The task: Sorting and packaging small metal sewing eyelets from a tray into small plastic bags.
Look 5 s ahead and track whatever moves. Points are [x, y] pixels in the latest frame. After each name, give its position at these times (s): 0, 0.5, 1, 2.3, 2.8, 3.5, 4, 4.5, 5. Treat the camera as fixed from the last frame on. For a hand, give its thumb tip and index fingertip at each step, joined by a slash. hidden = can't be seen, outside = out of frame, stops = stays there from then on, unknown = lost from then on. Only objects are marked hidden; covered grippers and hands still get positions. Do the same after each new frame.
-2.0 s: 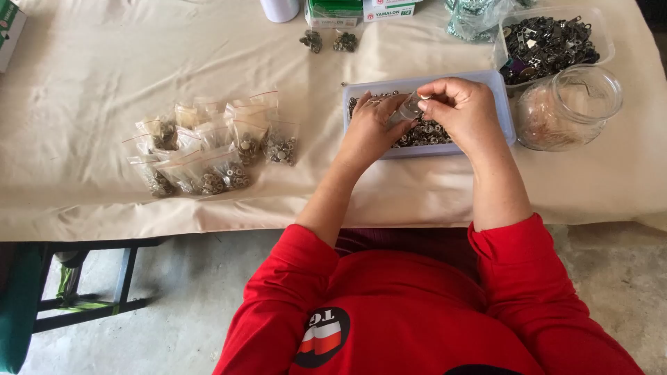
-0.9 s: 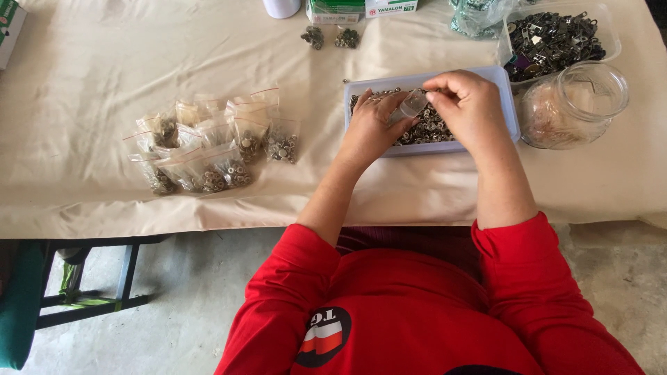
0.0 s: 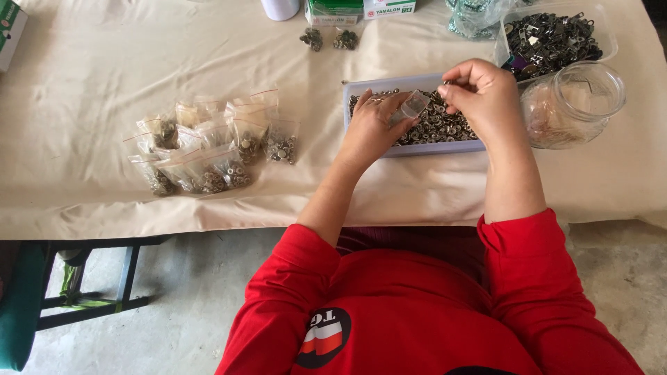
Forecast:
right hand: [440, 89]/[444, 82] [420, 91]/[421, 86] [423, 89]/[422, 85] [452, 123]/[449, 104] [437, 128]/[435, 123] [426, 95]/[424, 91] [427, 94]/[425, 95] [435, 93]/[428, 87] [432, 120]/[429, 117]

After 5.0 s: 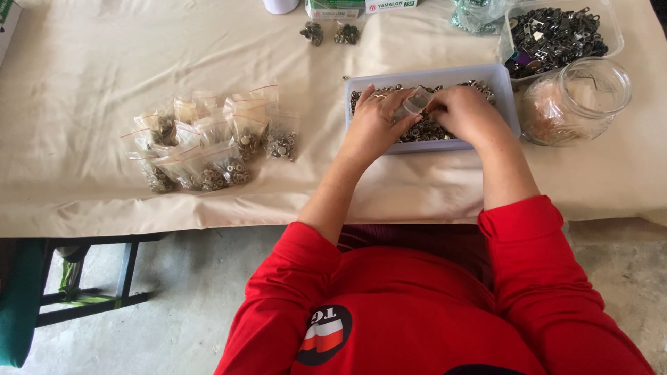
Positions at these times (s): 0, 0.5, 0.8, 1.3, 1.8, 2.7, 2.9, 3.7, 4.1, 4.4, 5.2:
right hand: [434, 116]/[431, 113] [433, 82]/[431, 81] [429, 85]/[427, 83] [429, 88]/[426, 84] [429, 83]/[428, 78] [457, 133]/[463, 111] [448, 134]/[454, 124] [448, 87]/[445, 78] [441, 92]/[431, 85] [437, 98]/[424, 92] [436, 91]/[425, 86]

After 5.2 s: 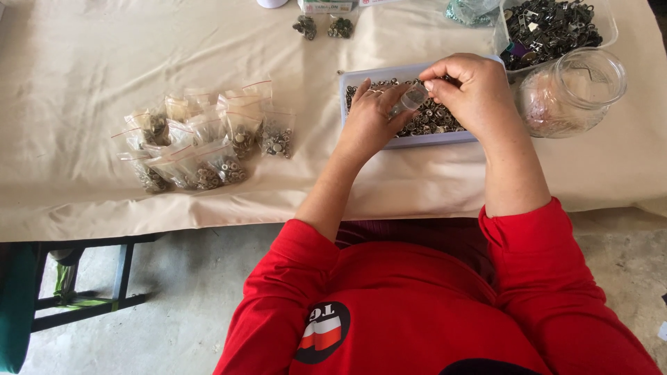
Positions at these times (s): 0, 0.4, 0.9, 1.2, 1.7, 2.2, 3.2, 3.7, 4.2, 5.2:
right hand: [433, 84]/[421, 79] [426, 83]/[419, 77] [441, 83]/[418, 73] [426, 88]/[410, 76] [435, 124]/[428, 105] [441, 83]/[441, 80] [430, 86]/[424, 78] [412, 128]/[420, 123] [435, 85]/[433, 81] [424, 83]/[424, 85]

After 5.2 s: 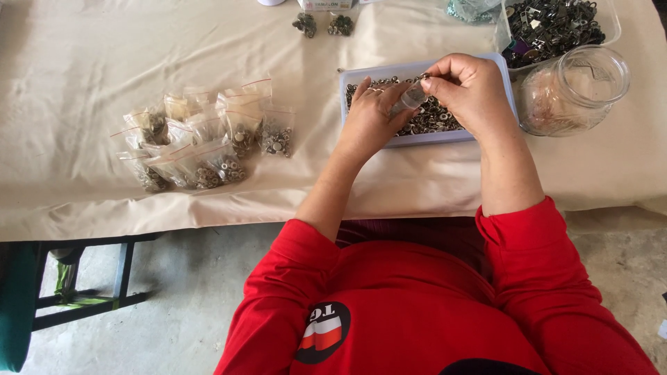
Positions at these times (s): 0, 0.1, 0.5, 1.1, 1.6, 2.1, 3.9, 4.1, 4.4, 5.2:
small clear zip bag with eyelets: [411, 98] [410, 99] [410, 99] [409, 99] [413, 97] [422, 115] [251, 162] [259, 156] stops
left hand: [414, 114]/[408, 84] [415, 114]/[408, 83] [414, 113]/[409, 84] [415, 113]/[408, 84] [418, 109]/[414, 83] [423, 134]/[433, 110] [242, 161]/[199, 122] [246, 162]/[197, 125] [250, 155]/[188, 125] [386, 165]/[386, 129]
right hand: [425, 82]/[425, 83] [422, 83]/[422, 85] [422, 87]/[422, 86] [427, 90]/[421, 83] [440, 102]/[419, 90] [426, 95]/[431, 91] [601, 114]/[609, 99] [604, 82]/[605, 69] [580, 84]/[585, 73] [584, 68]/[588, 71]

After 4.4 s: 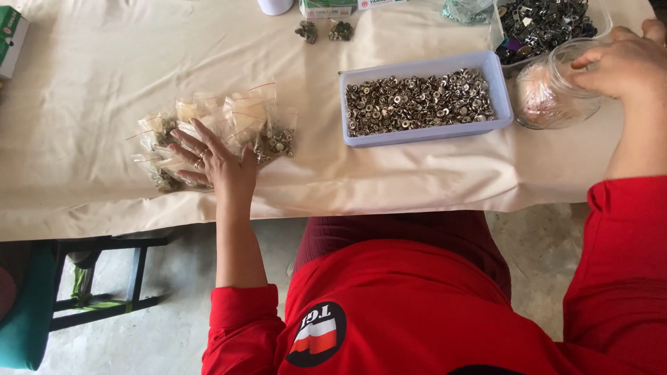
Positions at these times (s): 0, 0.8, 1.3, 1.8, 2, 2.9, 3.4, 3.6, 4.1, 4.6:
small clear zip bag: hidden [530, 50] [414, 124] [400, 151] [400, 150] [400, 159] [382, 198] [384, 199] [390, 178] [372, 77]
left hand: [251, 151]/[191, 122] [377, 155]/[376, 120] [407, 148]/[425, 156] [389, 147]/[410, 139] [389, 150]/[406, 145] [402, 161]/[403, 157] [402, 178]/[415, 177] [411, 202]/[424, 179] [401, 199]/[413, 173] [385, 83]/[378, 57]
right hand: [570, 76]/[575, 65] [560, 53]/[564, 56] [433, 127]/[434, 128] [426, 164]/[421, 160] [433, 153]/[423, 143] [410, 162]/[404, 149] [402, 187]/[398, 182] [403, 197]/[413, 203] [424, 181]/[406, 168] [400, 126]/[391, 108]

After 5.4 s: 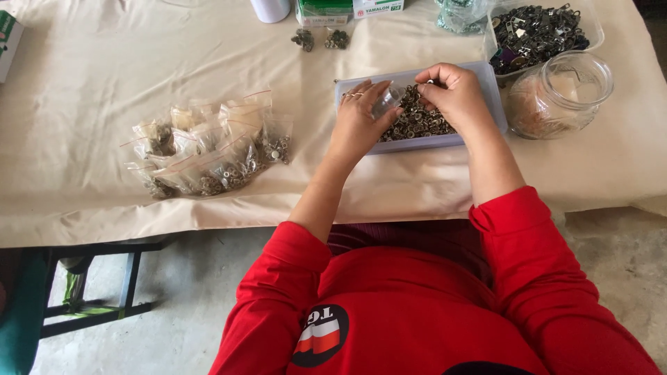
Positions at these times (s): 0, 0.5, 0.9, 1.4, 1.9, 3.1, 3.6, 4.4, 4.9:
right hand: [420, 87]/[417, 82] [419, 79]/[415, 74] [408, 84]/[402, 81] [408, 84]/[402, 81] [413, 94]/[401, 87] [419, 86]/[411, 81] [418, 96]/[401, 88] [413, 96]/[402, 81] [414, 87]/[404, 76]

